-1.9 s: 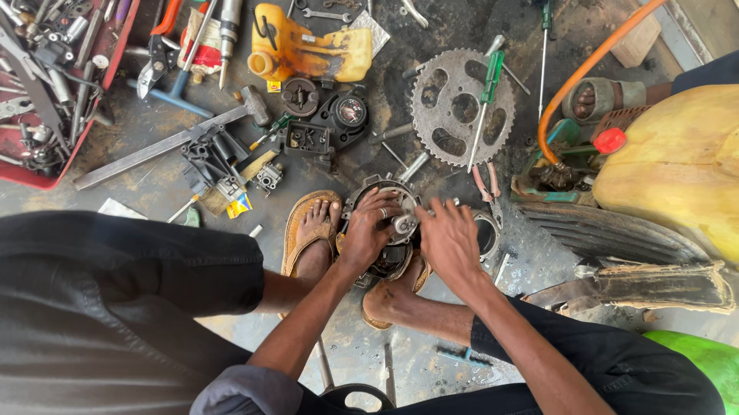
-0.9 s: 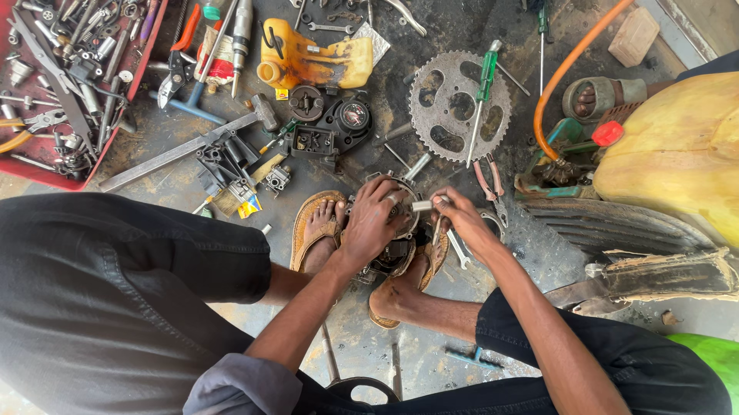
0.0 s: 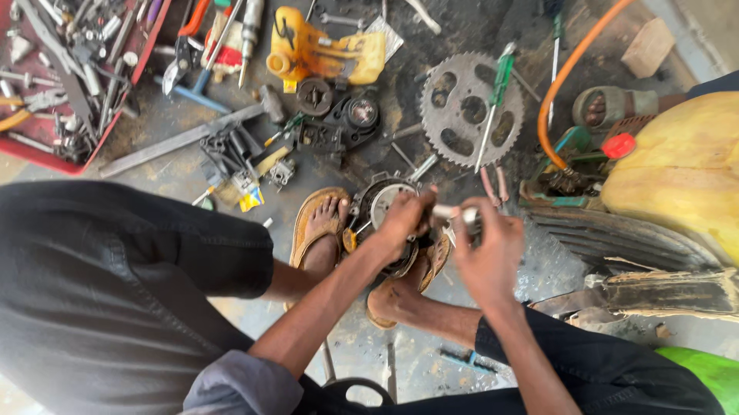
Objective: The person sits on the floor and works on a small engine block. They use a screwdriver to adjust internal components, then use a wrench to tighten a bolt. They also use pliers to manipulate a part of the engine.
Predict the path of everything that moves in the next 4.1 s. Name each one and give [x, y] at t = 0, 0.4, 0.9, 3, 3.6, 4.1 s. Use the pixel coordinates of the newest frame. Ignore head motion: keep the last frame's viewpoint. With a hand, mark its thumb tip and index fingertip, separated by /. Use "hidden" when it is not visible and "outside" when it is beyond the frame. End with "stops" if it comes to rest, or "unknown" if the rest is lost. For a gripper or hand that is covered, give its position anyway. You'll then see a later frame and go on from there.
ratchet wrench with socket: [464, 216] [489, 219] [479, 223] hidden [445, 200] [444, 200]
left hand: [434, 187]/[435, 216] [390, 214]/[390, 212] [384, 218]/[388, 216] [416, 198]/[406, 197] stops
right hand: [454, 213]/[461, 211] [480, 215]/[485, 215] [468, 218]/[477, 220] [442, 175]/[450, 176] [436, 175]/[447, 175] [432, 178]/[444, 177]

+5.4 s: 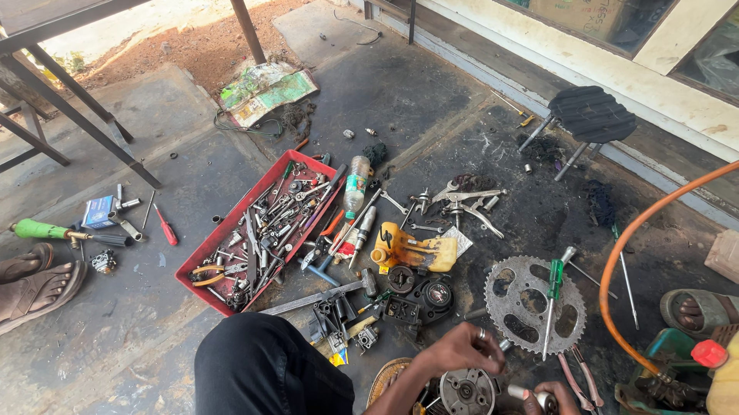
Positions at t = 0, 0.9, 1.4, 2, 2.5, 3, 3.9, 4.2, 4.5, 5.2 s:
ratchet wrench with socket: [537, 398] [526, 385] [528, 391] [530, 398] [529, 413] [526, 411] [565, 405] [574, 410] [557, 413] outside
left hand: [499, 371]/[501, 360] [444, 293]/[453, 299] [435, 271]/[439, 284] [402, 274]/[392, 268] [411, 290]/[409, 301] [414, 291]/[406, 303] [448, 292]/[444, 289] [432, 315]/[429, 308] [400, 380]/[397, 369] [463, 382]/[473, 384]

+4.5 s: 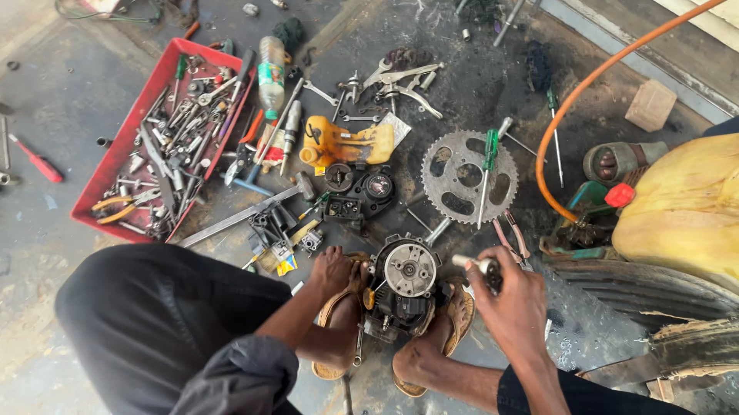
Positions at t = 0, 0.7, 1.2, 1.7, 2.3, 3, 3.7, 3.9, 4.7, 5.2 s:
ratchet wrench with socket: [486, 270] [499, 241] [503, 229] [513, 235] [515, 240] [528, 266] [492, 266] [487, 265] [474, 270] [473, 310]
left hand: [349, 271]/[346, 262] [406, 261]/[415, 261] [425, 265]/[431, 248] [431, 263]/[421, 241] [427, 227]/[423, 229] [401, 281]/[439, 272] [401, 273]/[440, 277] [399, 280]/[426, 284] [396, 267]/[422, 249] [369, 297]/[360, 297]
right hand: [469, 265]/[482, 261] [490, 263]/[500, 263] [481, 265]/[493, 264] [486, 266]/[499, 266] [487, 267]/[499, 267] [486, 265]/[500, 264] [475, 267]/[489, 266] [474, 268]/[487, 265] [474, 274]/[485, 269] [480, 314]/[489, 310]

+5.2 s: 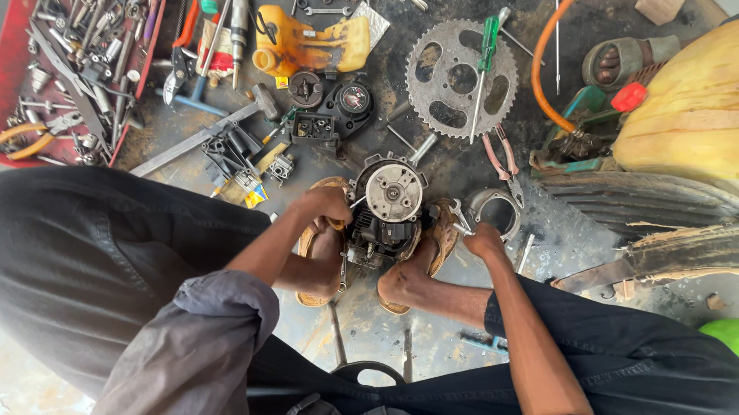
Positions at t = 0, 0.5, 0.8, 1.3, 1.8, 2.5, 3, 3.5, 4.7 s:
silver open-end spanner: [462, 218] [462, 218] [462, 218] [462, 218] [469, 212] [472, 202] [442, 199] [475, 188] [444, 213]
yellow-handled screwdriver: [348, 211] [340, 160] [370, 142] hidden hidden hidden hidden hidden [393, 189]
left hand: [349, 223]/[339, 224] [325, 178]/[330, 170] [376, 153]/[371, 155] [366, 200]/[413, 177] [376, 194]/[419, 176] [385, 189]/[421, 177] [382, 189]/[414, 176] [370, 197]/[415, 176] [357, 211]/[412, 170]
right hand: [463, 232]/[470, 228] [464, 235]/[474, 214] [477, 238]/[491, 229] [475, 243]/[495, 225] [468, 245]/[477, 220] [472, 226]/[466, 228] [449, 218]/[443, 217] [491, 207]/[489, 199] [452, 241]/[450, 227]

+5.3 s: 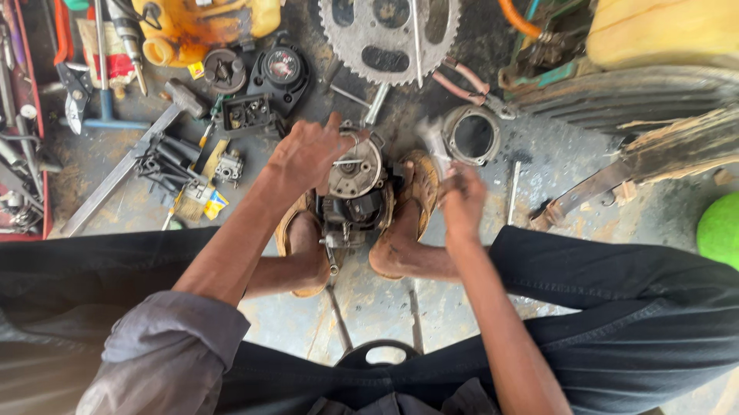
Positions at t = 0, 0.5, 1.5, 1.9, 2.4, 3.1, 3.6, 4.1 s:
silver open-end spanner: [440, 152] [435, 153] [423, 151] [422, 164] [407, 167] [433, 171] [439, 173] [440, 197]
yellow-handled screwdriver: [344, 163] [343, 162] [349, 172] [345, 173] [344, 174] [349, 138] [356, 132] hidden
left hand: [322, 187]/[367, 132] [319, 187]/[366, 132] [326, 201]/[370, 132] [323, 197]/[368, 133] [319, 198]/[364, 132] [352, 150]/[344, 130] [365, 134]/[350, 120] [367, 133]/[358, 117]
right hand: [434, 178]/[429, 169] [440, 185]/[435, 165] [439, 168]/[431, 160] [436, 197]/[425, 175] [431, 180]/[424, 172] [433, 190]/[442, 173] [430, 196]/[450, 168] [441, 212]/[444, 203]

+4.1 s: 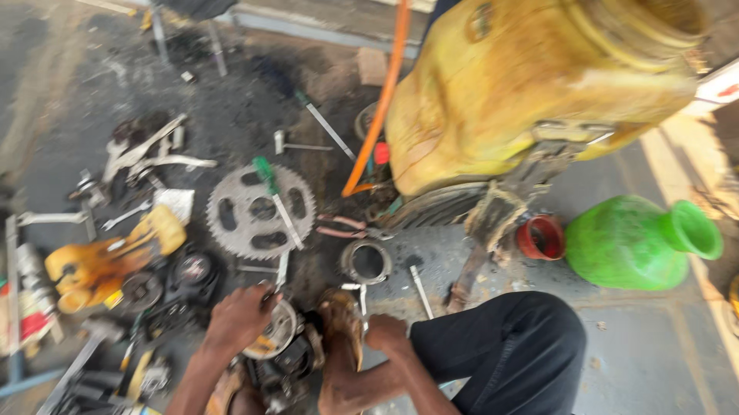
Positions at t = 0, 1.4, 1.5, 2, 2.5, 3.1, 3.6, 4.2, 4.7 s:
silver open-end spanner: [365, 322] [374, 303] [373, 303] [368, 324] stops
yellow-handled screwdriver: hidden [288, 294] [288, 293] [315, 310] [338, 307] hidden hidden hidden hidden
small engine block with flywheel: [281, 346] [279, 350] [280, 347] [277, 343] [277, 343] [260, 342] [293, 343] [318, 360] [325, 368]
left hand: [279, 296]/[269, 286] [286, 301]/[280, 300] [287, 301]/[281, 300] [303, 292]/[305, 288] [285, 319]/[256, 284] [318, 324]/[292, 303] [308, 335]/[280, 303] [325, 334]/[291, 306] [332, 341]/[300, 313]
right hand: [372, 334]/[374, 325] [384, 304]/[386, 295] [382, 307]/[382, 296] [321, 289]/[317, 286] [356, 320]/[344, 302] [335, 372]/[338, 340] [348, 372]/[349, 350] [385, 399]/[382, 376] [400, 411]/[397, 386]

